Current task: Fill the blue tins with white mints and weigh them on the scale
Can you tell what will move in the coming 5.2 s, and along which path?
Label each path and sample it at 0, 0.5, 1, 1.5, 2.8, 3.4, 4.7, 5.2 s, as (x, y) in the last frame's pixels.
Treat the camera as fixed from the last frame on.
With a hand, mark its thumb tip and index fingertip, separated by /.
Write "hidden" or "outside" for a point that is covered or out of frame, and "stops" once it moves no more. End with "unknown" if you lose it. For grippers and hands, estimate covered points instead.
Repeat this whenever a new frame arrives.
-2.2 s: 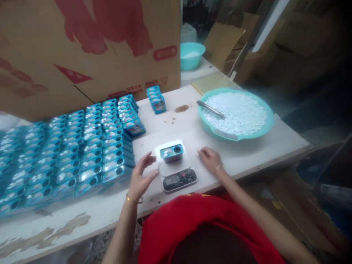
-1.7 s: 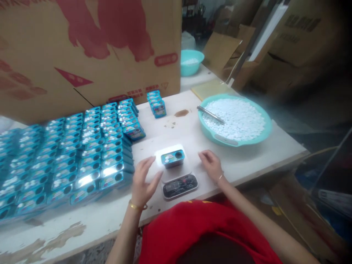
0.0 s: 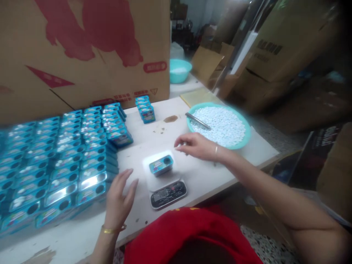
blue tin: (162, 166) (162, 166) (162, 166) (162, 166) (162, 166) (164, 160) (150, 120) (150, 120)
blue tin: (120, 137) (120, 137) (120, 137) (120, 137) (120, 137) (120, 137) (157, 154) (160, 165)
handful of white mints: hidden hidden hidden hidden hidden hidden (222, 127) (204, 138)
left hand: (136, 182)/(133, 171) (135, 187)/(133, 176) (134, 187)/(133, 178) (136, 187)/(136, 179) (152, 174)/(150, 163) (168, 164)/(166, 154) (156, 154)/(151, 157) (155, 176)/(150, 170)
right hand: (178, 149)/(176, 150) (164, 161)/(164, 161) (165, 153)/(167, 156) (173, 158)/(169, 160) (187, 160)/(190, 163) (206, 132)/(206, 129) (217, 125)/(218, 125) (213, 134)/(215, 132)

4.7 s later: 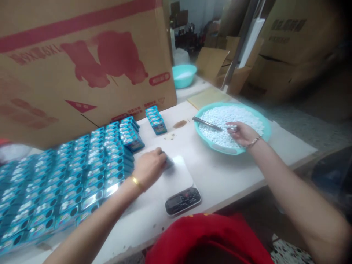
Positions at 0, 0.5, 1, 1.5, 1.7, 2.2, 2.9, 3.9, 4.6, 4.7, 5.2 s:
blue tin: (167, 162) (171, 173) (171, 173) (171, 173) (171, 173) (176, 174) (174, 175) (177, 177) (167, 171) stops
handful of white mints: (233, 128) (212, 143) (185, 162) (188, 167) (189, 169) (188, 179) (187, 180) (191, 183) (210, 181) (212, 180) (213, 180)
left hand: (166, 162)/(161, 165) (164, 185)/(160, 179) (152, 218)/(150, 214) (154, 211)/(149, 204) (167, 193)/(152, 176) (170, 178)/(176, 169) (166, 180)/(175, 172) (168, 182)/(178, 173) (155, 176)/(152, 162) (148, 175)/(147, 163) (150, 175)/(148, 165)
right hand: (227, 126)/(228, 126) (221, 137)/(224, 135) (178, 169)/(178, 169) (173, 169)/(174, 169) (184, 166)/(185, 165) (186, 167)/(183, 170) (186, 170)/(182, 173) (188, 178)/(186, 181) (206, 174)/(203, 174) (210, 174)/(207, 173) (210, 174)/(207, 173)

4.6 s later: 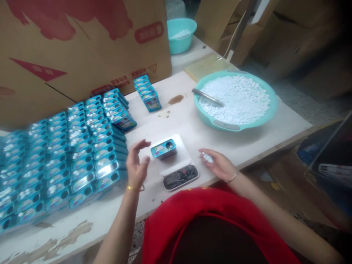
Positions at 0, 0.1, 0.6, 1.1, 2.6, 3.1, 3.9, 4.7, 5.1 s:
blue tin: (124, 121) (124, 121) (124, 121) (124, 121) (167, 144) (168, 150) stops
handful of white mints: (208, 158) (210, 157) (210, 157) (183, 148) (210, 165) (213, 169) hidden hidden (202, 165)
left hand: (150, 156)/(145, 141) (142, 155)/(140, 142) (144, 155)/(141, 144) (148, 155)/(145, 146) (166, 144)/(162, 144) (160, 159)/(152, 155) (147, 175)/(145, 174) (148, 172)/(146, 171) (162, 165)/(164, 153)
right hand: (204, 151)/(201, 151) (208, 151)/(205, 151) (208, 152)/(205, 151) (174, 140)/(168, 141) (205, 156)/(201, 159) (207, 161)/(203, 163) (172, 146)/(175, 146) (185, 140)/(185, 142) (195, 155)/(193, 159)

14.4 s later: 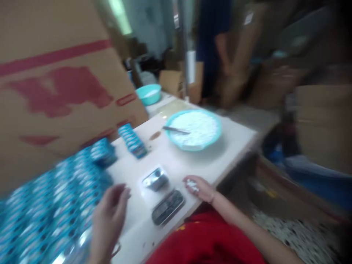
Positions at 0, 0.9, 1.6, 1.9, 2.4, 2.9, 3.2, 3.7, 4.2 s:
blue tin: (155, 180) (152, 184) (137, 174) (134, 164) (136, 158) (136, 155) (138, 158) (140, 155) (140, 155)
handful of white mints: (193, 186) (178, 182) (179, 184) (181, 182) stops
right hand: (185, 176)/(183, 184) (170, 175)/(172, 179) (170, 176)/(172, 181) (173, 173)/(174, 179) (176, 172)/(177, 177) stops

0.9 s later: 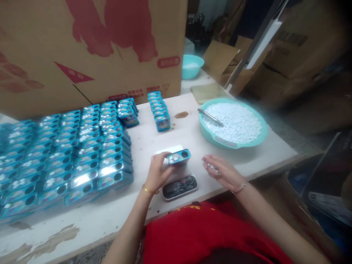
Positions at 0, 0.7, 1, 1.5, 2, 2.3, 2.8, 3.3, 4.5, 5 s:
blue tin: (177, 158) (168, 143) (163, 132) (164, 127) (165, 123) (164, 128) (167, 126) stops
blue tin: (129, 118) (129, 118) (129, 118) (129, 118) (129, 118) (129, 118) (126, 117) (129, 119) (175, 157) (175, 157)
left hand: (174, 166)/(170, 154) (164, 147)/(161, 134) (161, 136)/(156, 128) (188, 131)/(188, 126) (176, 123)/(175, 124) (165, 130)/(162, 121) (133, 115)/(129, 110) (135, 119)/(135, 119) (149, 185)/(145, 181) (163, 172)/(161, 159)
right hand: (206, 158)/(203, 162) (203, 158)/(200, 164) (204, 157)/(201, 162) (203, 156)/(201, 162) (203, 157)/(201, 163) (204, 157)/(200, 163) (203, 160)/(200, 163) (204, 159)/(201, 162) (205, 166)/(203, 167) (182, 150)/(181, 151)

